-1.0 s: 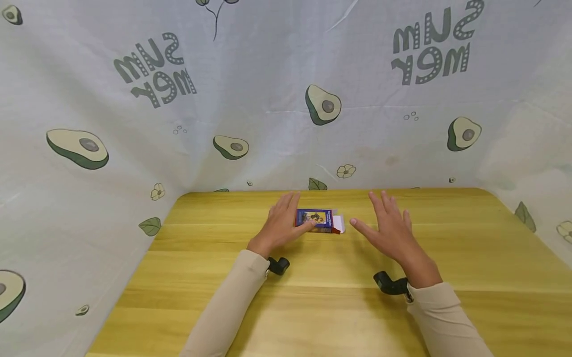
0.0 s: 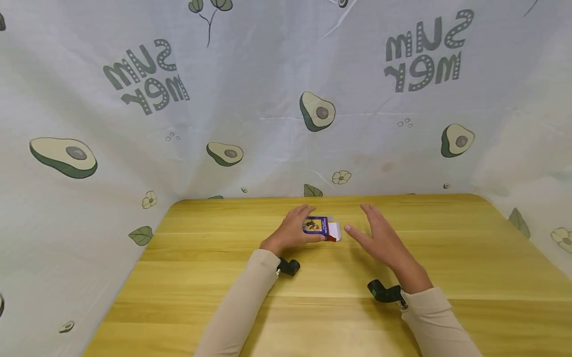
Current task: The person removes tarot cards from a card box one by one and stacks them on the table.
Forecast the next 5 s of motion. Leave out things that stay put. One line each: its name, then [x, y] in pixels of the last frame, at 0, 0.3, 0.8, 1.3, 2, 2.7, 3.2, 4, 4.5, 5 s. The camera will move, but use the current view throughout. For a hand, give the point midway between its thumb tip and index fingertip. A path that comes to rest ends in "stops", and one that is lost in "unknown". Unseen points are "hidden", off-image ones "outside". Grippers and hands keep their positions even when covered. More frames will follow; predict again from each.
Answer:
purple tarot card box: [314, 227] [314, 227] [314, 227] [308, 221] [310, 221] [305, 225] [303, 225] stops
left hand: [330, 223] [330, 224] [327, 228] [322, 223] [325, 223] [321, 227] [319, 229] stops

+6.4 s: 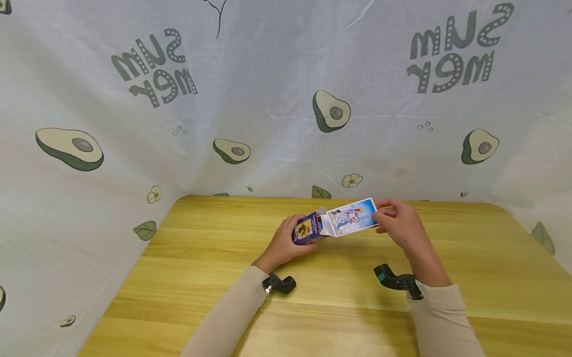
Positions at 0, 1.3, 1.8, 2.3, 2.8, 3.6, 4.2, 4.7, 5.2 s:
tarot card with pale figure and blue sky: [352, 217] [367, 237] [375, 244] [378, 245] [375, 250] stops
right hand: [386, 210] [390, 215] [389, 224] [388, 229] [388, 234] [389, 237] stops

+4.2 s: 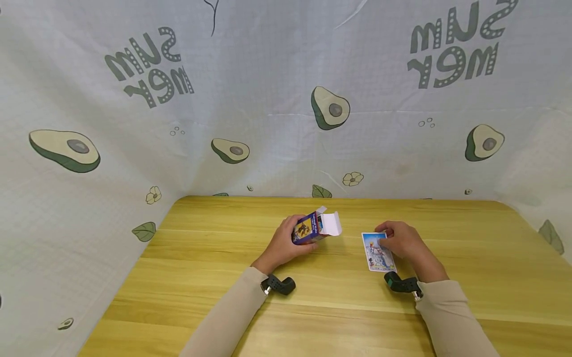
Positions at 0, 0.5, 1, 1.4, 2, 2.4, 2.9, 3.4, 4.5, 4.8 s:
right hand: [390, 239] [390, 240] [390, 240] [390, 240] [390, 236] [390, 232] [379, 222] [358, 211] [335, 222] [334, 223]

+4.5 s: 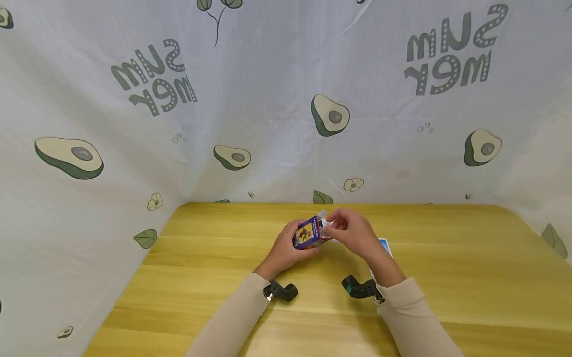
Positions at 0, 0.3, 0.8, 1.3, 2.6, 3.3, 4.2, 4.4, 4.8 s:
tarot card with blue-robed figure: hidden hidden hidden [324, 225] [329, 225] [334, 223] [344, 221] [349, 219] [353, 218]
right hand: [337, 227] [336, 228] [336, 229] [337, 229] [347, 223] [358, 219] [374, 213] [378, 213] [384, 211]

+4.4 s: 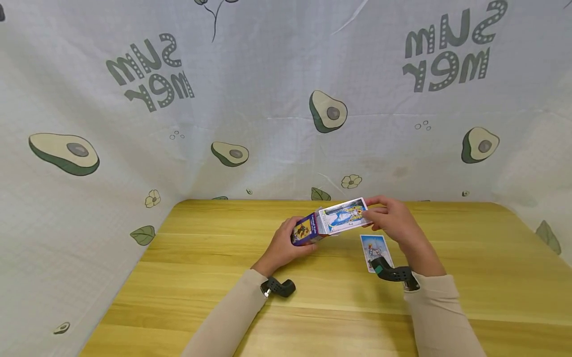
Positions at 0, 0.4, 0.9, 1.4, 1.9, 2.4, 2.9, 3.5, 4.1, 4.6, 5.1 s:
tarot card with blue-robed figure: [347, 216] [350, 215] [359, 218] [372, 223] [376, 229] [380, 233] [383, 242] [382, 248] [380, 250] stops
right hand: [376, 209] [382, 208] [387, 209] [395, 211] [397, 213] [398, 217] [398, 226] [398, 233] [397, 236] stops

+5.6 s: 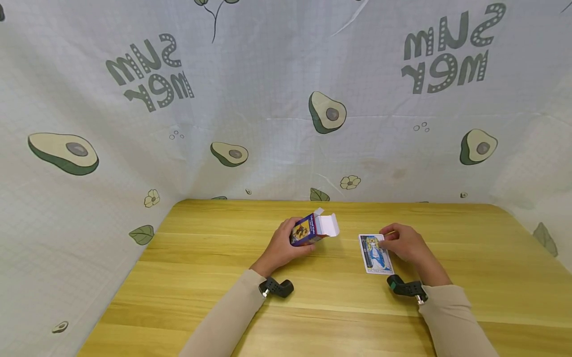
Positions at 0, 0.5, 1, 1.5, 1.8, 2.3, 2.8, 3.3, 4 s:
right hand: [393, 241] [393, 242] [392, 242] [392, 241] [392, 240] [384, 230] [366, 220] [348, 215] [336, 224]

